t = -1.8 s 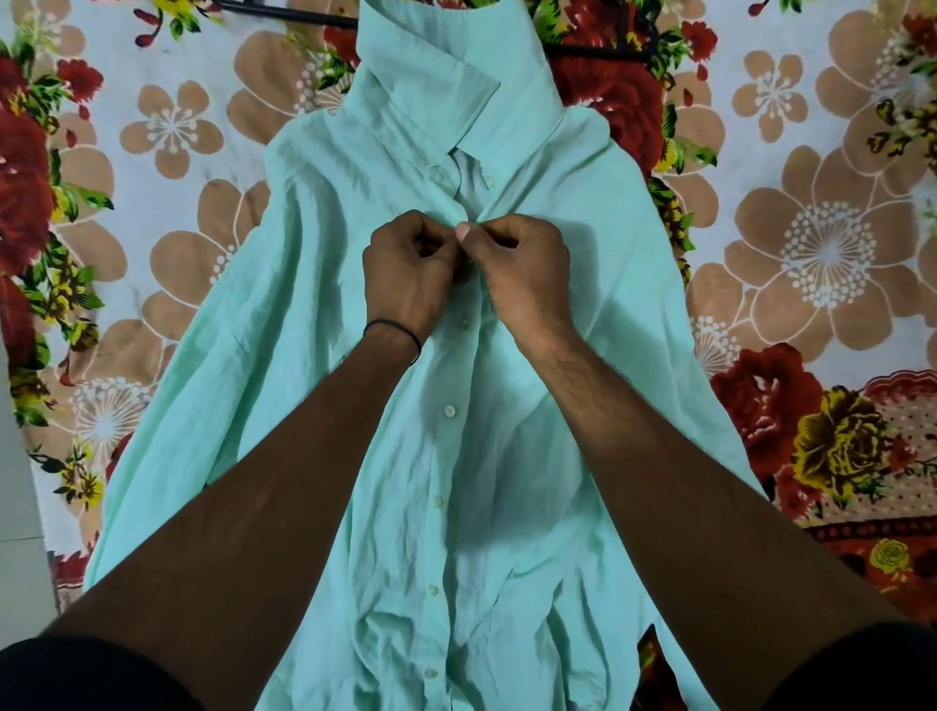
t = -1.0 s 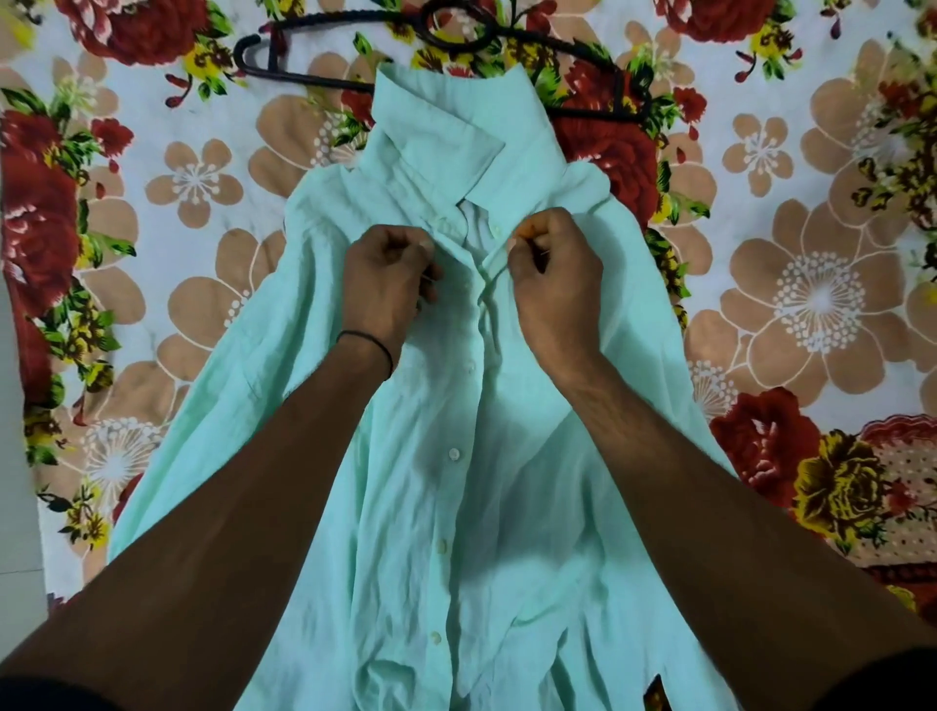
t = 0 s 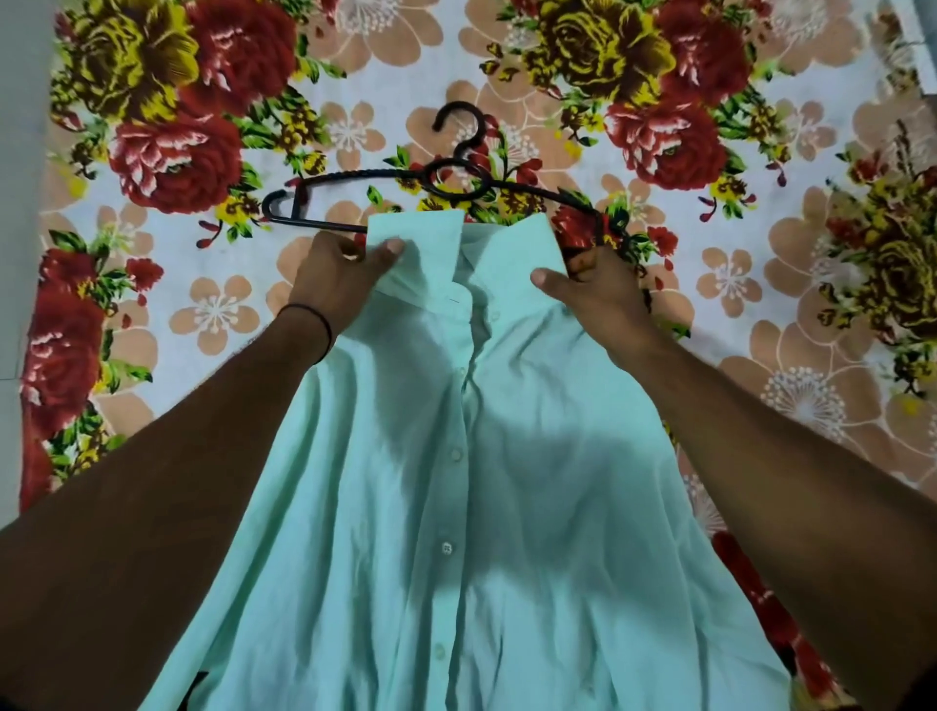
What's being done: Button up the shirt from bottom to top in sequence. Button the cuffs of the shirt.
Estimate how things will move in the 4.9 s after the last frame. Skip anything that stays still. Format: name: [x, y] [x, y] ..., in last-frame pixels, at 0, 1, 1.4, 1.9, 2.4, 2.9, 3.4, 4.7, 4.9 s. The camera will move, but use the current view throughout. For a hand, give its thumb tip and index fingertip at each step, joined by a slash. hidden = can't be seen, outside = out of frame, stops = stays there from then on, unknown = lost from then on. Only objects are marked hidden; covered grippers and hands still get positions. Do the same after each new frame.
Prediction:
mint green button-up shirt: [451, 542] [464, 598] [472, 643] [455, 629] outside outside outside outside outside
left hand: [399, 240]/[377, 266] [412, 436]/[392, 398] [407, 525]/[410, 468] [598, 697]/[618, 652] outside outside outside outside outside
right hand: [535, 267]/[561, 281] [606, 391]/[637, 370] [681, 516]/[692, 470] [756, 676]/[786, 678] outside outside outside outside outside

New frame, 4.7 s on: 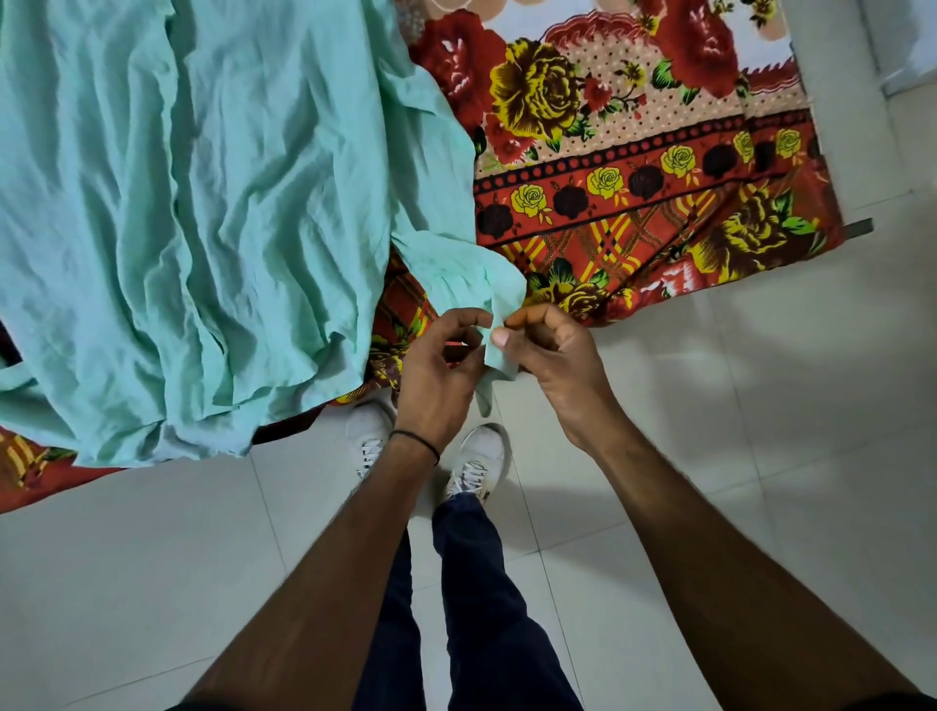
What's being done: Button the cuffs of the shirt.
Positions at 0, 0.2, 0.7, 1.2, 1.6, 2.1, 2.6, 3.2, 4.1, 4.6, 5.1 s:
mint green button-up shirt: [168, 154] [167, 154] [177, 155] [175, 153] [175, 156] [170, 166] [168, 169] [173, 171] [180, 165] [169, 155] [94, 114]
left hand: [483, 350]/[490, 323] [471, 340]/[475, 318] [466, 338]/[465, 319] [466, 326]/[470, 317] [465, 314]/[478, 327] [482, 340]/[479, 334] [460, 320]/[473, 335] [476, 327]/[476, 326] [482, 339]/[482, 341] [430, 331]/[441, 326] [177, 337]/[187, 326]
right hand: [499, 332]/[504, 327] [511, 328]/[511, 324] [502, 322]/[502, 317] [534, 310]/[536, 302] [492, 317]/[498, 309] [496, 311]/[488, 307] [486, 315]/[486, 317] [492, 318]/[483, 315] [527, 278]/[516, 306] [574, 286]/[595, 275] [249, 301]/[248, 306]

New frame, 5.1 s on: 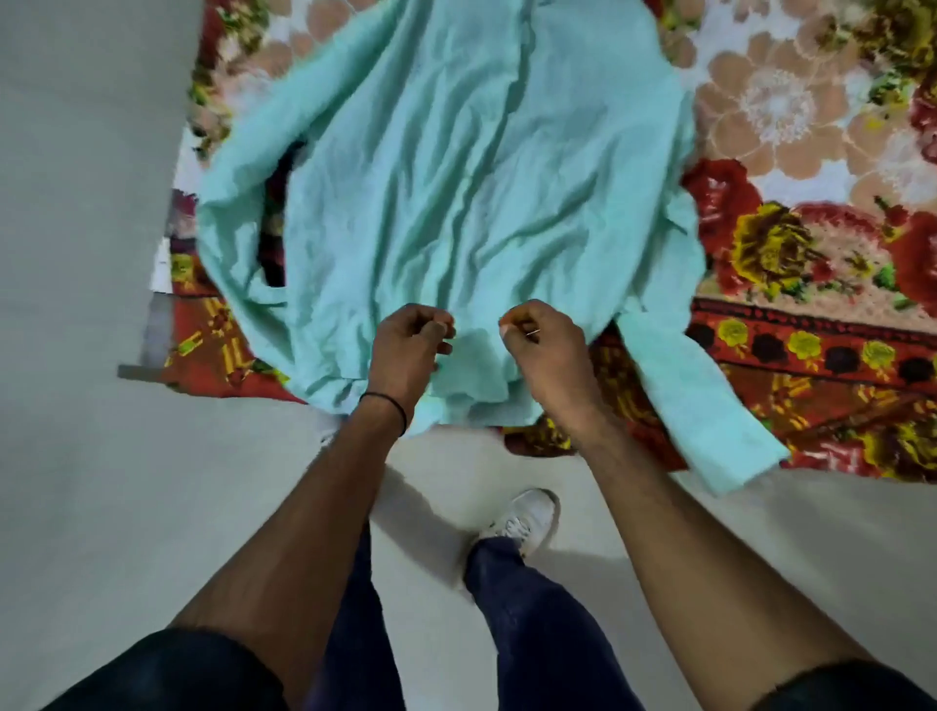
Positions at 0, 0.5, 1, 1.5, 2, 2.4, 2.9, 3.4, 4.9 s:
mint green button-up shirt: [490, 154] [422, 152] [373, 137] [357, 134] [372, 131] [367, 136] [379, 137] [364, 132] [369, 136]
left hand: [437, 329]/[448, 324] [258, 299]/[239, 313] [163, 254]/[173, 260] [236, 331]/[211, 276] [195, 284]/[195, 268] [225, 326]/[196, 291] [186, 306]/[187, 283] [209, 325]/[167, 311] [192, 293]/[199, 289]
right hand: [509, 328]/[503, 329] [282, 311]/[269, 280] [242, 282]/[250, 284] [224, 229]/[229, 229] [237, 243]/[251, 235] [260, 301]/[239, 267] [274, 312]/[292, 289] [249, 316]/[239, 288] [215, 299]/[216, 273]

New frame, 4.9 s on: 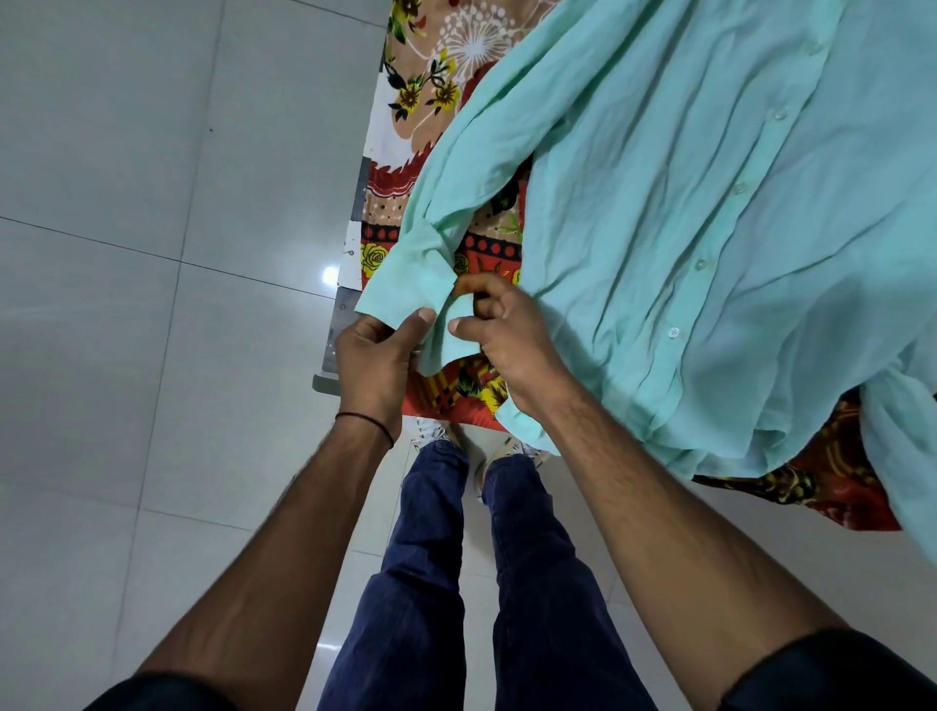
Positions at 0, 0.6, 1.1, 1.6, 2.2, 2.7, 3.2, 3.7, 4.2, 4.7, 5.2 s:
mint green button-up shirt: [747, 173] [747, 173] [745, 175] [745, 177] [744, 177] [745, 177] [746, 179] [748, 181] [749, 183] [760, 193] [744, 197]
left hand: [426, 315]/[419, 304] [441, 308]/[426, 307] [439, 299]/[419, 297] [432, 289]/[448, 318] [422, 309]/[428, 288] [440, 311]/[442, 292] [442, 310]/[448, 291] [458, 330]/[453, 307] [444, 412]/[440, 404] [461, 464]/[449, 429] [652, 339]/[667, 338]
right hand: [450, 325]/[448, 291] [461, 306]/[474, 268] [473, 300]/[470, 266] [457, 296]/[465, 254] [449, 308]/[459, 282] [462, 303]/[458, 296] [451, 321]/[458, 311] [480, 337]/[471, 331] [601, 407]/[597, 407] [659, 442]/[647, 438] [789, 367]/[777, 371]

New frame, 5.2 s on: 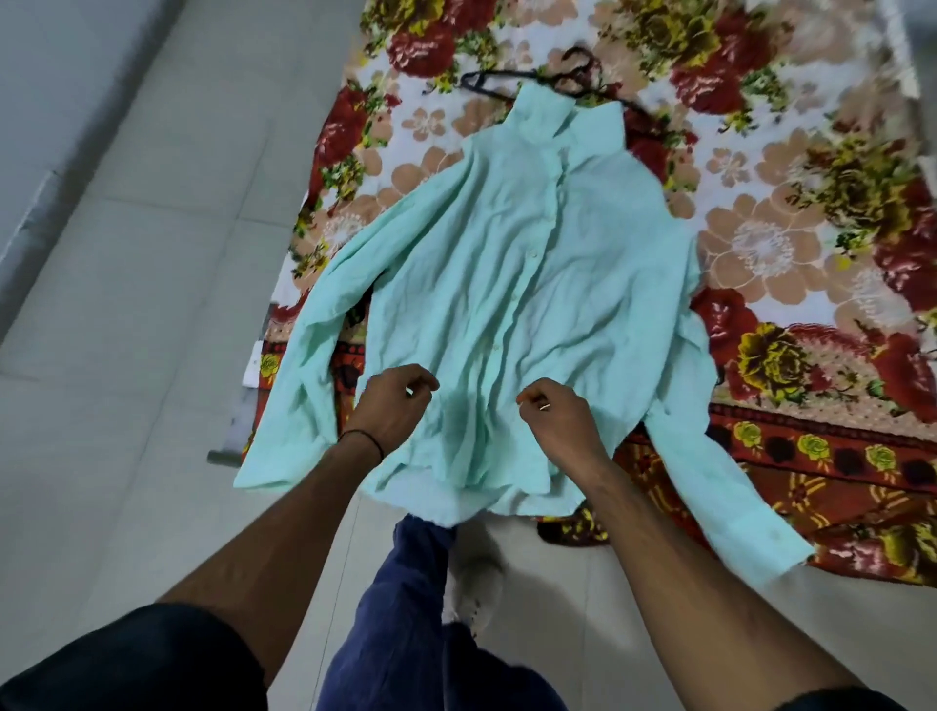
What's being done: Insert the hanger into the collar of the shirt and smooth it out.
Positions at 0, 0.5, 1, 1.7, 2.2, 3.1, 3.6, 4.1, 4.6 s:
mint green button-up shirt: [520, 308] [520, 308] [526, 292] [536, 279] [534, 267] [533, 257] [527, 280] [522, 272] [522, 284]
black plastic hanger: [564, 88] [564, 88] [564, 88] [561, 97] [634, 6] [553, 87] [534, 108] [521, 118] [553, 91]
left hand: [422, 391]/[436, 391] [476, 219]/[481, 222] [512, 138]/[509, 131] [521, 130]/[508, 105] [502, 113]/[499, 108] [521, 84]/[525, 98] [510, 107]/[502, 110] [489, 109]/[491, 112] [552, 99]/[559, 74]
right hand: [526, 404]/[522, 409] [597, 253]/[588, 257] [618, 154]/[613, 163] [586, 103]/[601, 95] [665, 10]/[656, 11] [571, 91]/[565, 100] [583, 148]/[610, 147] [605, 139]/[599, 146] [606, 133]/[611, 103]

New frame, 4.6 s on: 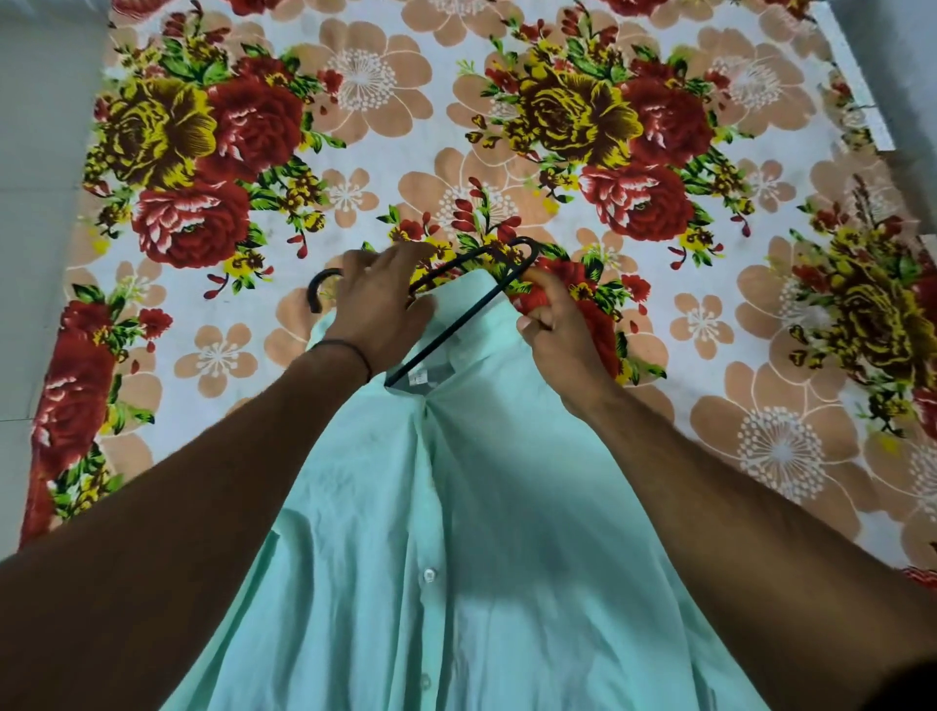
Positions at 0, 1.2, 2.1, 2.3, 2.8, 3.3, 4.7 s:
black plastic hanger: [422, 286] [425, 371] [438, 342] [435, 343] [443, 350] [432, 365] [419, 360]
left hand: [425, 296]/[426, 247] [428, 283]/[430, 273] [429, 354]/[422, 355] [426, 352]/[424, 353] [434, 357]/[441, 350] [425, 351]/[444, 338] [277, 366]/[284, 343]
right hand: [524, 317]/[521, 270] [498, 338]/[530, 352] [519, 329]/[507, 331] [521, 322]/[511, 326] [523, 314]/[508, 324] [513, 319]/[519, 332] [474, 297]/[497, 278]

